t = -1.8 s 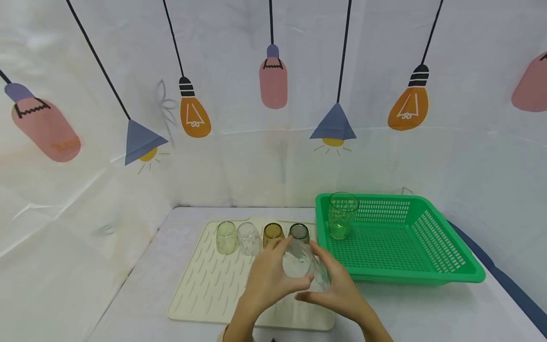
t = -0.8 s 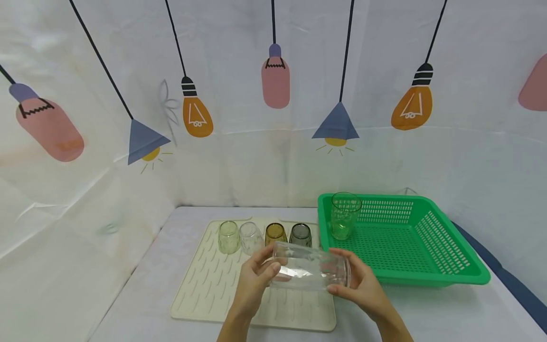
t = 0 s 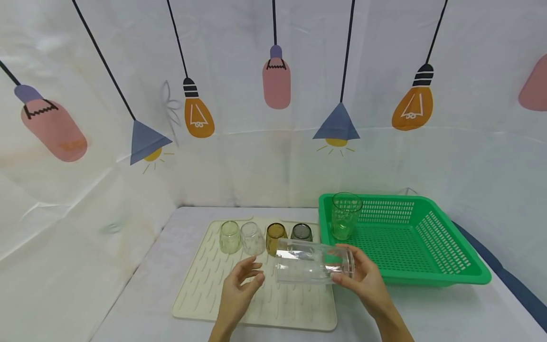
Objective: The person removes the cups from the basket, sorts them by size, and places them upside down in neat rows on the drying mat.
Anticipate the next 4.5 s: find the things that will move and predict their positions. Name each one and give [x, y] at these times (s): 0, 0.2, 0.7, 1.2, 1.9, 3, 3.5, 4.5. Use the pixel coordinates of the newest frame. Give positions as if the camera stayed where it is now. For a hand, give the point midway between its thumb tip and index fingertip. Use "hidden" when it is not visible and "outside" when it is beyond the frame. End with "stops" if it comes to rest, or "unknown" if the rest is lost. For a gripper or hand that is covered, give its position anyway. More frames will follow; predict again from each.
tall clear glass: [313, 263] [314, 263] [311, 266] [304, 264] [278, 257] [243, 259] [232, 267] [213, 267]
left hand: [260, 270] [243, 284] [192, 316] [182, 328] [184, 320] stops
right hand: [336, 265] [336, 265] [334, 266] [326, 262] [298, 253] [252, 252] [233, 252] [201, 260]

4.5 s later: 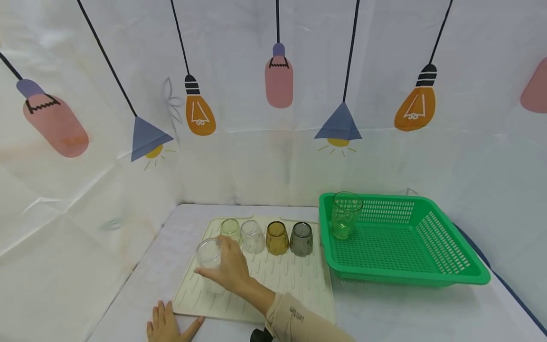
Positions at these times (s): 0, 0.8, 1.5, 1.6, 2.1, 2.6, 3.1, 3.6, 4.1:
right hand: [202, 258] [218, 255] [283, 204] [293, 198] [330, 186] [345, 195] [347, 203] [349, 205] [354, 199]

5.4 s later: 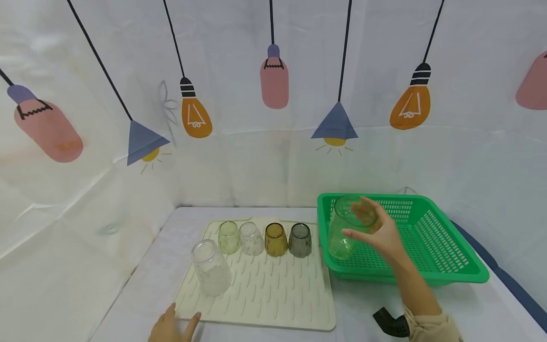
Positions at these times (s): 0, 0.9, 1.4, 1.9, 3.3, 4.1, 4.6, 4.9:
tall green glass: [350, 227] [319, 266] [306, 274] [306, 271] [302, 270] stops
right hand: [357, 216] [322, 254] [306, 268] [303, 271] [322, 279] [326, 273] stops

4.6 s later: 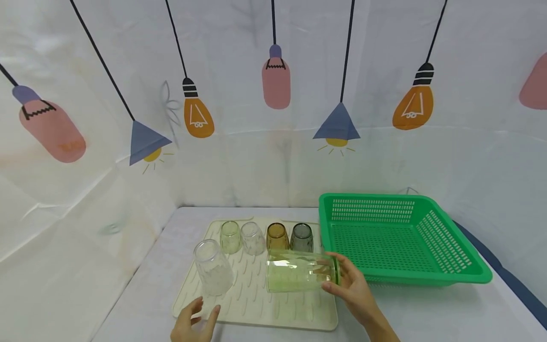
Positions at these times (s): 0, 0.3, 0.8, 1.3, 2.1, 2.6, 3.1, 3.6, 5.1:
tall green glass: [302, 272] [301, 271] [297, 271] [289, 266] [263, 270] [251, 268] stops
left hand: [207, 308] [190, 323] [190, 323] [188, 318] unknown
right hand: [326, 271] [325, 271] [321, 269] [313, 264] [270, 261] [250, 257] [235, 256] [231, 255] [249, 256]

